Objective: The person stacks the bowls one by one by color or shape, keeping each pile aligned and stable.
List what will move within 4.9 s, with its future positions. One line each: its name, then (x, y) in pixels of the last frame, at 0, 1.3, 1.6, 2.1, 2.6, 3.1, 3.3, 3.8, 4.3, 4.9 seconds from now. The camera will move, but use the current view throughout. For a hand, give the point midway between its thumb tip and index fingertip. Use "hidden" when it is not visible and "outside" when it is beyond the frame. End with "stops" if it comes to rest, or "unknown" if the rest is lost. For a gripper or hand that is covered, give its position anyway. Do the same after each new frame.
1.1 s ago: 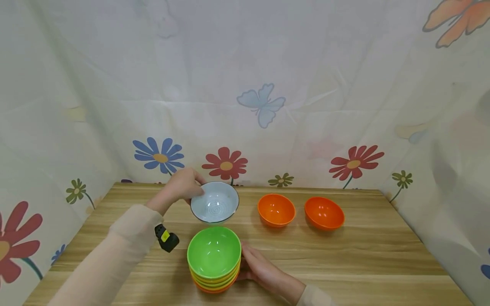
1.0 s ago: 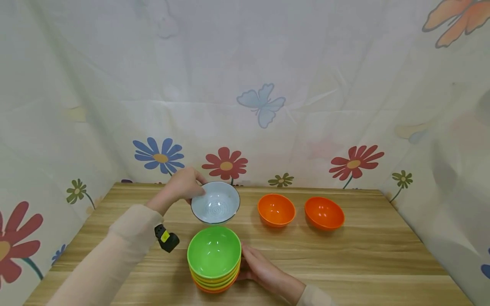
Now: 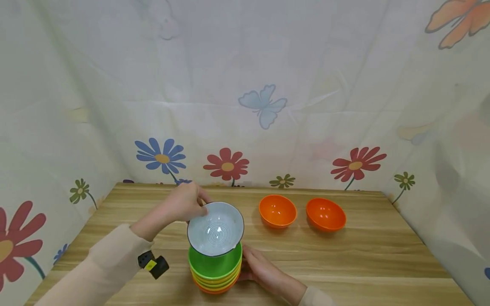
pale blue ceramic bowl: (216, 229) (215, 247) (214, 247) stops
left hand: (215, 208) (215, 224) stops

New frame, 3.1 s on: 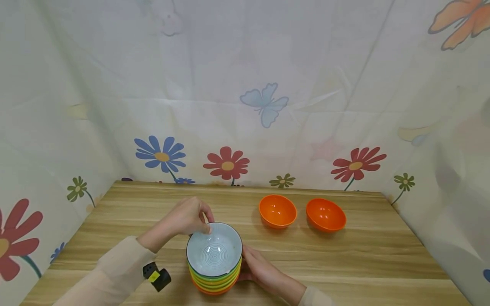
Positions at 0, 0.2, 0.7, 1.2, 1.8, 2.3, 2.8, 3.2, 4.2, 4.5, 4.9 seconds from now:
left hand: (217, 226) (217, 226) (215, 226) (215, 226) (215, 226) (216, 225) (210, 222) (205, 224) (200, 243) (201, 247) (201, 248)

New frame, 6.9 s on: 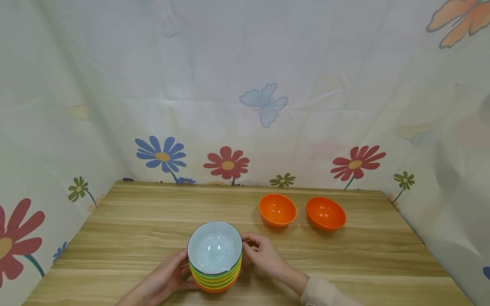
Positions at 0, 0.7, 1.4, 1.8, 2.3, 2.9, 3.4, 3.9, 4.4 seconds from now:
right hand: (242, 238) (245, 237) (259, 216) (268, 205) (279, 196) (288, 196) (291, 198) (294, 200) (296, 202)

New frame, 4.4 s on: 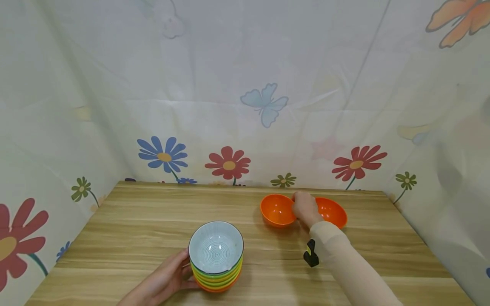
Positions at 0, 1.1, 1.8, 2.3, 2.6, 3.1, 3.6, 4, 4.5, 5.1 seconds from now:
orange plastic bowl: (279, 211) (279, 211) (280, 214) (278, 214) (277, 214) (269, 211) (264, 207) (255, 210) (242, 211) (225, 226)
right hand: (297, 202) (295, 200) (293, 201) (290, 199) (286, 197) (278, 193) (271, 189) (263, 188) (252, 188) (236, 202)

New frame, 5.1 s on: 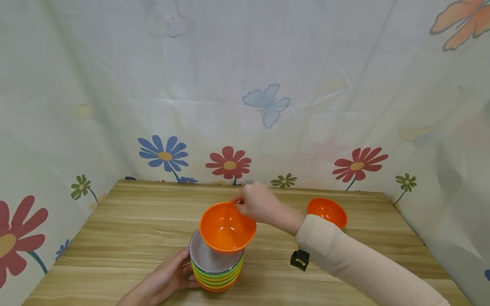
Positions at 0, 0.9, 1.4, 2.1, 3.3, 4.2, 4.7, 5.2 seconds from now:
orange plastic bowl: (227, 227) (217, 241) stops
right hand: (237, 203) (227, 214) (227, 215) (227, 216) (226, 216) (255, 212) (275, 205) (294, 197)

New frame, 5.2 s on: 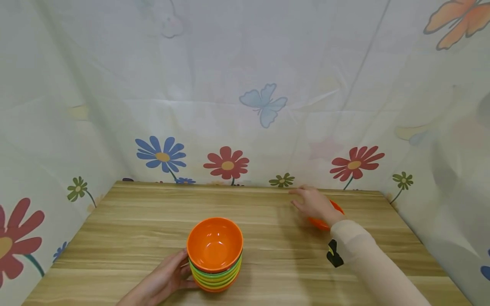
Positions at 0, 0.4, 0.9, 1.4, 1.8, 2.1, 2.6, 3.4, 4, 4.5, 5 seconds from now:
orange plastic bowl: (326, 216) (326, 216) (326, 216) (326, 216) (326, 216) (325, 214) (325, 214) (325, 214) (325, 214) (322, 216) (315, 217)
right hand: (292, 196) (307, 195) (323, 198) (334, 202) (337, 205) (338, 205) (340, 208) (341, 208) (341, 207) (338, 207) (329, 205)

